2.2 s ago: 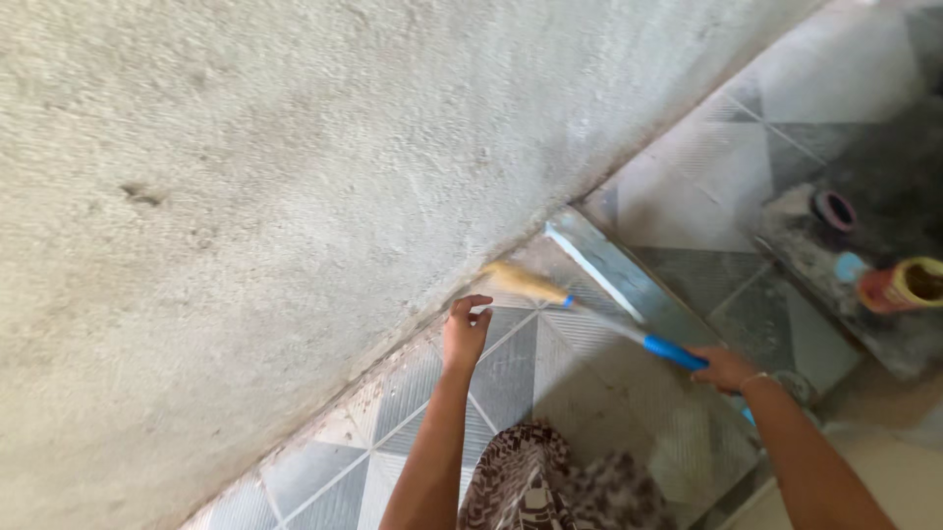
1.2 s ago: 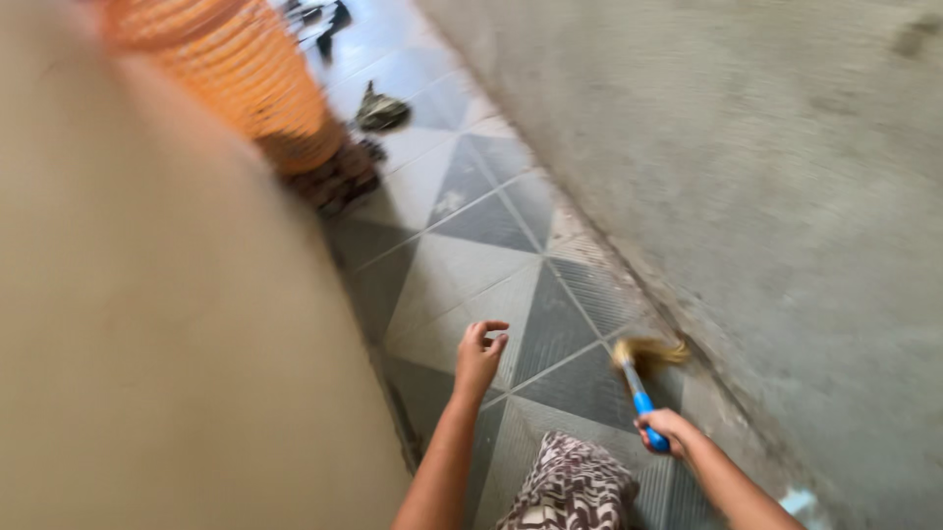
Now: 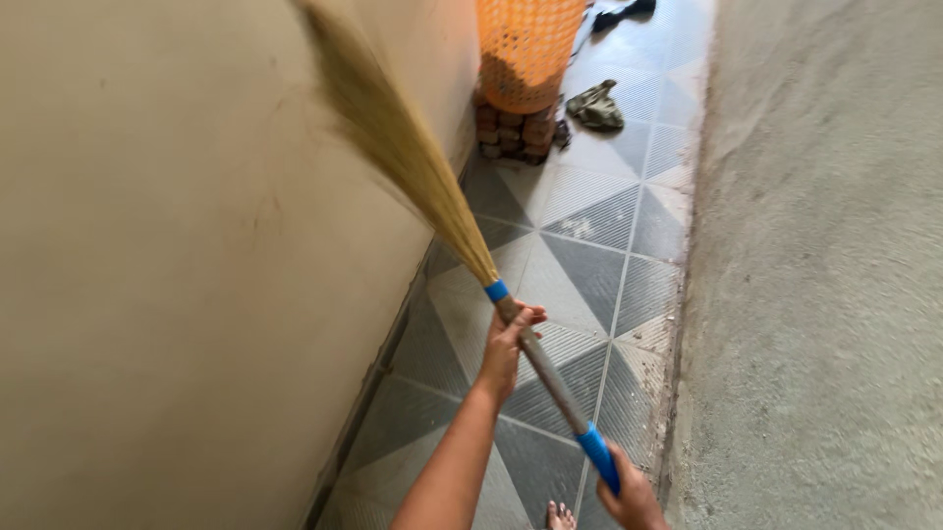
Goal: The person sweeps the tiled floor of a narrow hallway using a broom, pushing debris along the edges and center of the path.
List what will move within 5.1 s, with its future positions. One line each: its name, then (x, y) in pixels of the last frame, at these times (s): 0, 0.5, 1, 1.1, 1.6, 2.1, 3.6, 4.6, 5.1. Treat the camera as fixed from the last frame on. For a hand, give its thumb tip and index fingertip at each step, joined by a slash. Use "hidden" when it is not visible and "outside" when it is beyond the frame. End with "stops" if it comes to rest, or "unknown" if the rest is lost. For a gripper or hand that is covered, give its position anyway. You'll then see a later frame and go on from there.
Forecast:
grass broom with blue handle: (508, 309) (605, 376) (501, 412) (490, 397) (547, 344) (516, 367) (532, 406) (505, 391) (513, 403)
left hand: (526, 309)/(526, 303) (563, 412)/(553, 405) (461, 398)/(460, 397) (452, 397)/(449, 394) (431, 401)/(428, 395) (427, 401)/(422, 395) (482, 422)/(479, 414) (497, 406)/(496, 393) (486, 417)/(484, 408)
right hand: (599, 477)/(604, 433) (616, 398)/(623, 388) (513, 417)/(517, 408) (501, 401)/(507, 391) (551, 357)/(566, 361) (520, 373)/(528, 366) (526, 417)/(534, 423) (505, 442)/(513, 421) (512, 441)/(515, 430)

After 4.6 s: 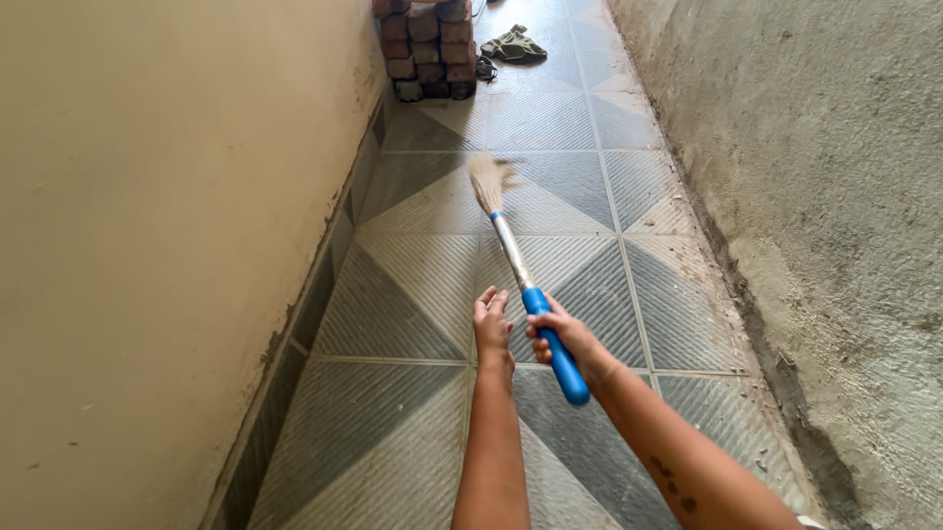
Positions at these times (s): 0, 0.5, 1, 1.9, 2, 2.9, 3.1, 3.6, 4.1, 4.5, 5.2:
grass broom with blue handle: (507, 241) (526, 256) (491, 291) (496, 227) (459, 259) (486, 243) (447, 277) (446, 271) (456, 277) (462, 244) (485, 259)
left hand: (502, 295)/(494, 289) (491, 320)/(484, 316) (521, 328)/(511, 324) (550, 305)/(513, 301) (554, 304)/(513, 307) (531, 310)/(520, 296) (527, 316)/(500, 317) (531, 317)/(502, 316) (541, 306)/(511, 308) (521, 309)/(512, 301) (525, 302)/(520, 303)
right hand: (535, 324)/(535, 298) (546, 320)/(544, 309) (560, 310)/(553, 319) (542, 312)/(534, 287) (545, 322)/(530, 306) (522, 324)/(517, 300) (518, 327)/(509, 326) (522, 323)/(511, 312) (531, 316)/(513, 311) (521, 321)/(509, 296) (518, 319)/(515, 305)

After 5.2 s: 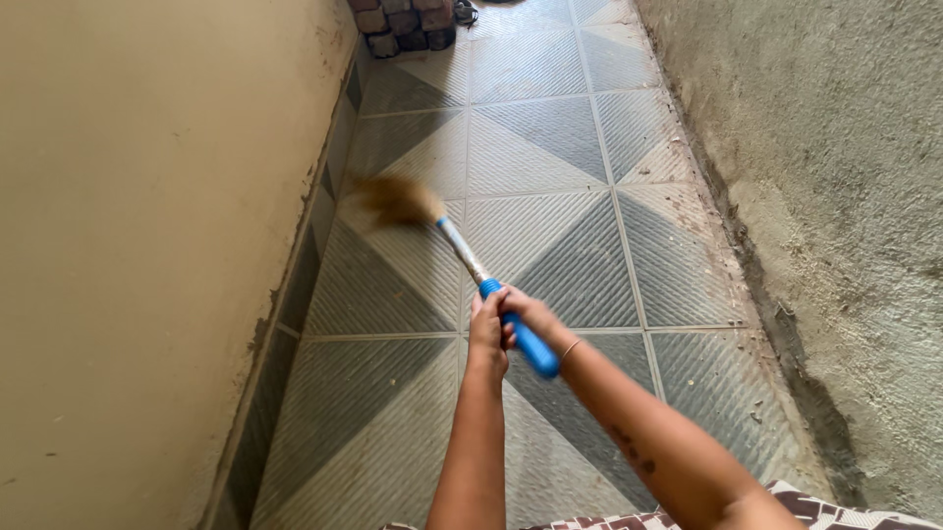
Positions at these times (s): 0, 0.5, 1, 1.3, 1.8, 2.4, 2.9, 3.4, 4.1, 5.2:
grass broom with blue handle: (457, 243) (462, 231) (618, 283) (599, 229) (610, 208) (613, 186) (606, 208) (551, 187) (534, 199) (432, 235)
left hand: (502, 287)/(499, 286) (509, 282)/(506, 281) (471, 295)/(517, 287) (473, 263)/(504, 258) (493, 269)/(506, 262) (489, 267)/(499, 262) (471, 269)/(485, 262) (456, 269)/(467, 258) (435, 292)/(433, 279) (453, 287)/(444, 278)
right hand: (498, 304)/(497, 286) (506, 299)/(512, 281) (473, 334)/(472, 322) (512, 256)/(507, 257) (564, 247)/(571, 255) (549, 260)/(554, 256) (542, 257)/(545, 259) (570, 240)/(562, 239) (539, 232)/(543, 239) (489, 292)/(489, 301)

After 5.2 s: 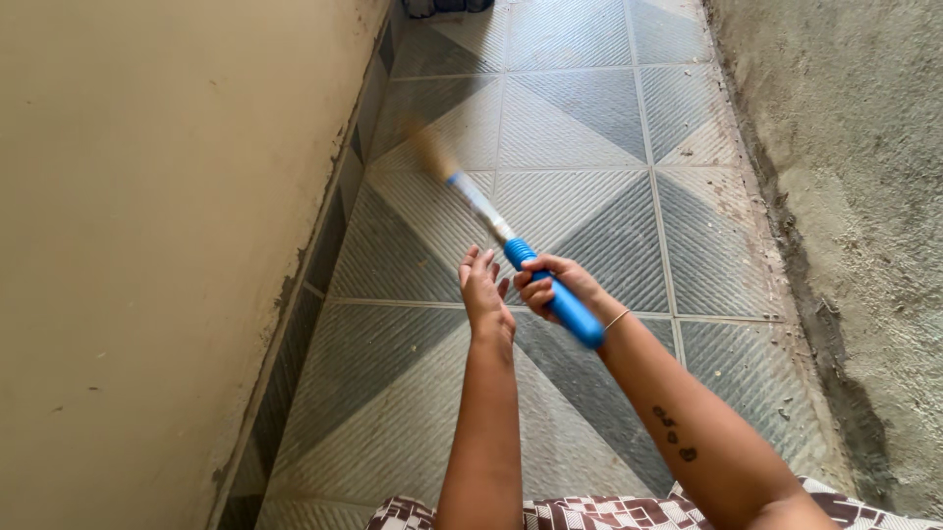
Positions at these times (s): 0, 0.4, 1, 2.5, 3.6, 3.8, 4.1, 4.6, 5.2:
grass broom with blue handle: (473, 197) (575, 167) (482, 219) (442, 218) (511, 162) (443, 166) (485, 211) (425, 221) (461, 187)
left hand: (487, 253)/(476, 244) (499, 259)/(495, 248) (525, 253)/(540, 249) (511, 260)/(488, 261) (523, 255)/(518, 228) (537, 257)/(503, 233) (531, 264)/(516, 248) (536, 265)/(502, 246) (551, 264)/(521, 239)
right hand: (526, 261)/(525, 271) (566, 235)/(567, 238) (559, 230)/(555, 238) (518, 276)/(513, 289) (520, 239)/(514, 245) (514, 242)/(516, 257) (517, 256)/(513, 265) (514, 251)/(514, 266) (529, 246)/(528, 260)

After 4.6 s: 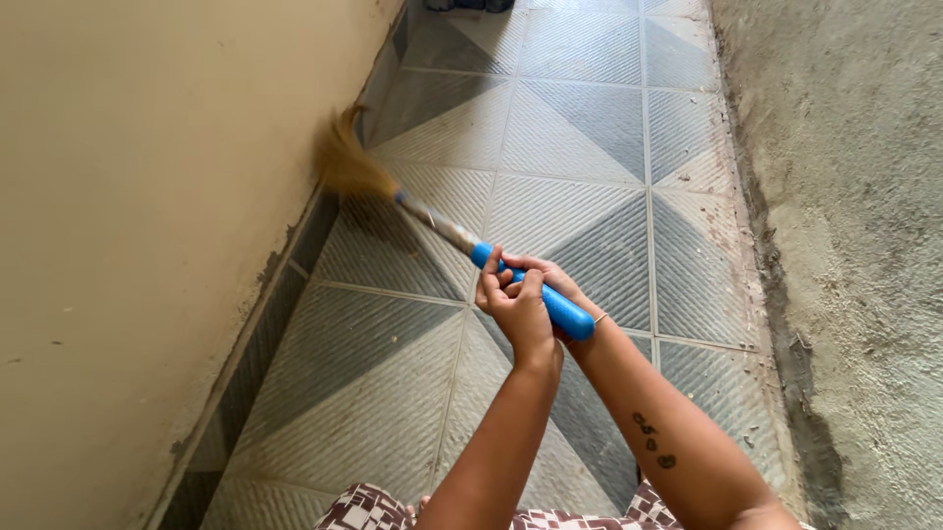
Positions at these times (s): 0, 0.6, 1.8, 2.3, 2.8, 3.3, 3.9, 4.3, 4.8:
grass broom with blue handle: (426, 215) (465, 184) (610, 185) (493, 250) (667, 197) (648, 154) (685, 190) (673, 194) (654, 224)
left hand: (533, 271)/(500, 249) (548, 272)/(521, 243) (544, 276)/(543, 253) (457, 265)/(463, 240) (423, 247)/(430, 220) (444, 270)/(451, 253) (495, 283)/(501, 272) (516, 275)/(522, 265) (516, 262)/(524, 251)
right hand: (512, 255)/(510, 270) (528, 251)/(525, 266) (582, 224)/(580, 237) (588, 235)/(597, 241) (538, 276)/(535, 282) (595, 222)/(593, 224) (634, 221)/(637, 226) (633, 235)/(635, 239) (569, 250)/(570, 259)

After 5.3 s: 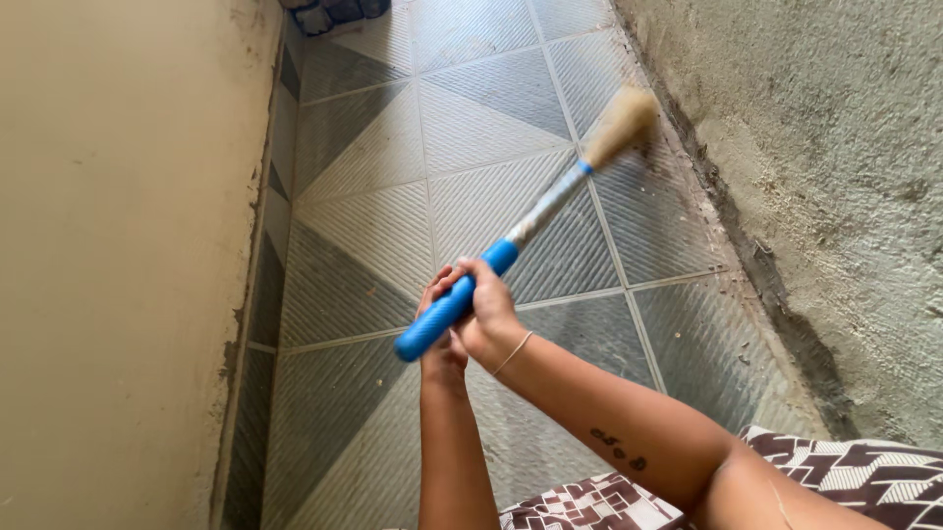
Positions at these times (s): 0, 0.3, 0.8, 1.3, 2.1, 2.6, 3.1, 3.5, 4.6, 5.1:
grass broom with blue handle: (561, 191) (537, 159) (530, 140) (524, 154) (495, 148) (474, 323) (432, 205) (379, 271) (400, 250) (349, 224)
left hand: (435, 282)/(444, 265) (437, 283)/(445, 268) (434, 284)/(443, 268) (435, 286)/(443, 269) (426, 287)/(430, 273) (417, 294)/(416, 283) (428, 291)/(424, 284) (392, 295)/(385, 291) (434, 276)/(445, 274) (433, 280)/(413, 270)
right hand: (461, 262)/(463, 272) (488, 217)/(498, 228) (508, 209)/(514, 212) (508, 228)/(517, 233) (502, 233)/(509, 236) (583, 356)/(571, 324) (476, 299)/(495, 300) (455, 280)/(447, 293) (456, 262)/(456, 272) (431, 264)/(430, 279)

